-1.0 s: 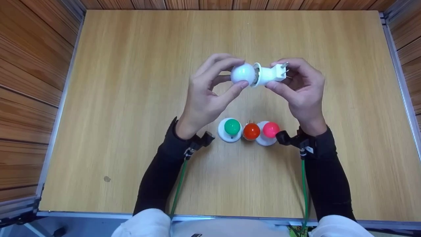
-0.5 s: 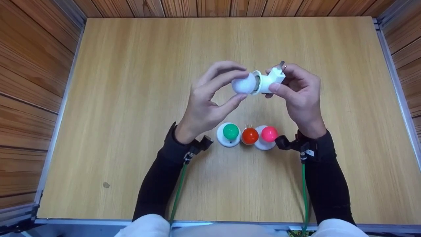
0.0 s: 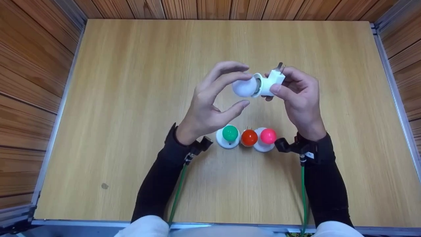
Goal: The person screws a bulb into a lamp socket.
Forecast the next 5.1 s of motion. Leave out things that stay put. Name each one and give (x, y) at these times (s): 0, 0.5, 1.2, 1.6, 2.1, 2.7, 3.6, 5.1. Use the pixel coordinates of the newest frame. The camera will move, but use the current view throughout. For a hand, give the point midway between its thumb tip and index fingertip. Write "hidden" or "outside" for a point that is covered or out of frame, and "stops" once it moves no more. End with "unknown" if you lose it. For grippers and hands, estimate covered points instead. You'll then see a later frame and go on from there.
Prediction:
white plug-in lamp socket: (270, 83) (268, 80) (266, 82) (266, 83) (269, 84) (269, 84) (267, 83) (262, 77)
left hand: (252, 87) (247, 81) (246, 81) (245, 81) (248, 88) (248, 86) (248, 83) (245, 80)

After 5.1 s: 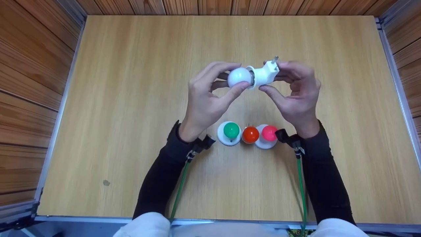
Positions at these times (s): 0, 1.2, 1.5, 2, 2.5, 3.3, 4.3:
white light bulb: (239, 78) (261, 83) (290, 82) (308, 102) (293, 123) (291, 133) (279, 131)
white plug-in lamp socket: (264, 74) (278, 74) (298, 70) (299, 103) (285, 126) (283, 134) (272, 132)
green bulb on round white base: (230, 132) (230, 132) (230, 132) (230, 132) (230, 132) (230, 132) (222, 130)
red bulb in plug-in socket: (250, 135) (250, 135) (250, 135) (250, 135) (250, 135) (250, 135) (240, 137)
pink bulb on round white base: (268, 134) (268, 134) (268, 134) (268, 134) (268, 134) (268, 134) (258, 135)
left hand: (247, 77) (250, 84) (238, 85) (220, 97) (218, 115) (217, 131) (220, 131)
right hand: (274, 76) (273, 79) (293, 83) (305, 105) (293, 128) (290, 137) (275, 137)

